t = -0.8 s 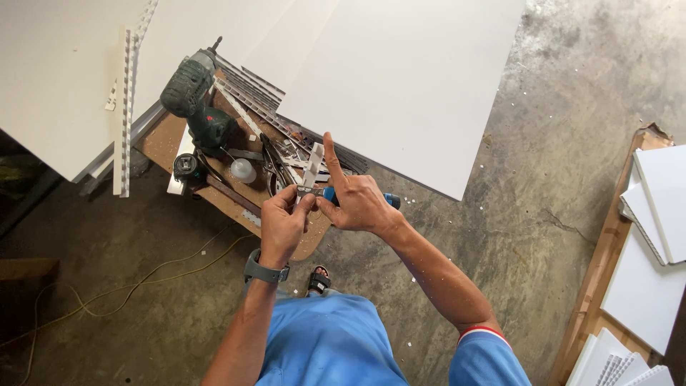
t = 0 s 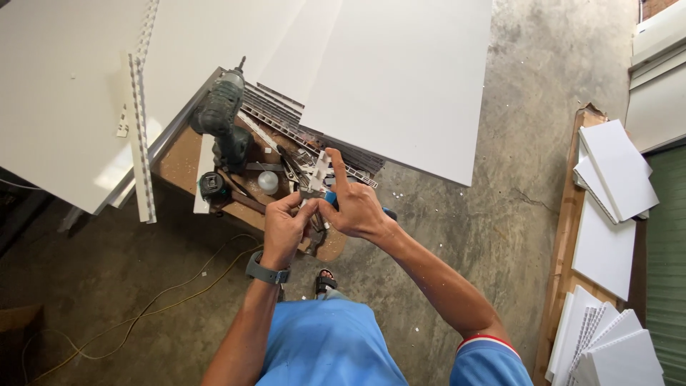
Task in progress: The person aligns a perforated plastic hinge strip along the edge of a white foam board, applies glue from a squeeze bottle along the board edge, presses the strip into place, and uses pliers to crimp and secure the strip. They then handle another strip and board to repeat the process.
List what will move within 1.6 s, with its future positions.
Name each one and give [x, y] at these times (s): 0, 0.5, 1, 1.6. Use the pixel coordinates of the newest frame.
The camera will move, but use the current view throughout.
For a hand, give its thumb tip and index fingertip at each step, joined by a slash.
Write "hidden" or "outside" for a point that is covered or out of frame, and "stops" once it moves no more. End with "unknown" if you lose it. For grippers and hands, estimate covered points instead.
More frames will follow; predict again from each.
short white perforated plastic strip: [317, 177] [302, 185] [294, 192] [294, 189]
blue utility knife: [331, 198] [318, 206] [313, 214] [310, 213]
left hand: [316, 200]/[321, 202] [303, 207]/[301, 219] [294, 216]/[301, 202] [292, 215]/[301, 206]
right hand: [322, 205]/[339, 145] [307, 210]/[324, 150] [303, 220]/[319, 153] [300, 220]/[317, 155]

